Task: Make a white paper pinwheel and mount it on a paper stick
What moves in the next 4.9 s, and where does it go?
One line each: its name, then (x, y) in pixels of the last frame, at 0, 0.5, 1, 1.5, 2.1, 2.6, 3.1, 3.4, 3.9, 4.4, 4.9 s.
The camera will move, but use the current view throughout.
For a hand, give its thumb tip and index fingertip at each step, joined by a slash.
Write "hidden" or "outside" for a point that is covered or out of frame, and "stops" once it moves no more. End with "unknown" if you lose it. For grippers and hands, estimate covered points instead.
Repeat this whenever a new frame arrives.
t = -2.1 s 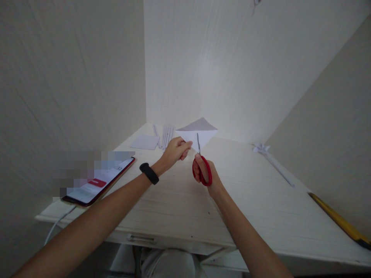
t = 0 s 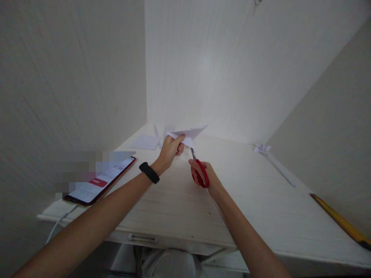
creased white paper square: (188, 135) (190, 142) (193, 149) (197, 147) (199, 145) (199, 144) (202, 141) (204, 141) (190, 127) (186, 120) (185, 118)
red-handled scissors: (197, 164) (215, 152) (211, 153) (213, 152) (217, 152) (218, 152) (221, 152) (223, 152) (209, 154) (204, 155) (204, 159)
left hand: (187, 136)/(179, 148) (185, 144)/(179, 145) unknown
right hand: (189, 159)/(194, 174) (205, 151)/(207, 156) (201, 154)/(204, 160) (204, 153)/(206, 159) (208, 152)/(212, 159) (207, 152)/(211, 160) (210, 151)/(212, 158) (212, 150)/(212, 157) (202, 152)/(202, 160) (196, 155)/(199, 162) (200, 154)/(197, 166)

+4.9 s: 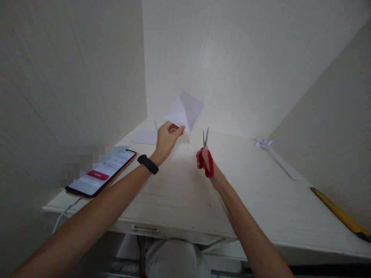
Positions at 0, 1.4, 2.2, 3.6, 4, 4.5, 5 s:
creased white paper square: (185, 111) (195, 121) stops
left hand: (185, 126)/(182, 128) (193, 135)/(189, 140) stops

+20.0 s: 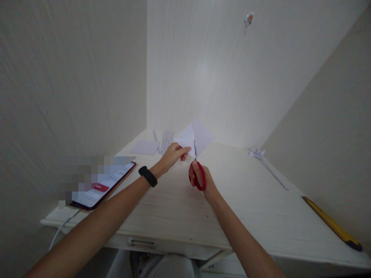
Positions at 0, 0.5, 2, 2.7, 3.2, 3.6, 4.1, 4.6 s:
creased white paper square: (194, 138) (194, 138) (192, 138) (190, 140) (191, 140) (189, 141) (187, 141) (171, 133)
left hand: (192, 148)/(185, 158) (191, 149)/(184, 160) (192, 150)/(186, 159) (190, 147)/(186, 150) (190, 147)/(186, 150) (188, 144)/(186, 146) (186, 142)/(185, 140) (171, 134)/(169, 133)
right hand: (193, 160)/(192, 175) (193, 160)/(193, 175) (192, 161)/(192, 175) (189, 162)/(191, 176) (189, 163)/(191, 177) (187, 163)/(190, 177) (186, 165)/(189, 177) (185, 167)/(190, 176)

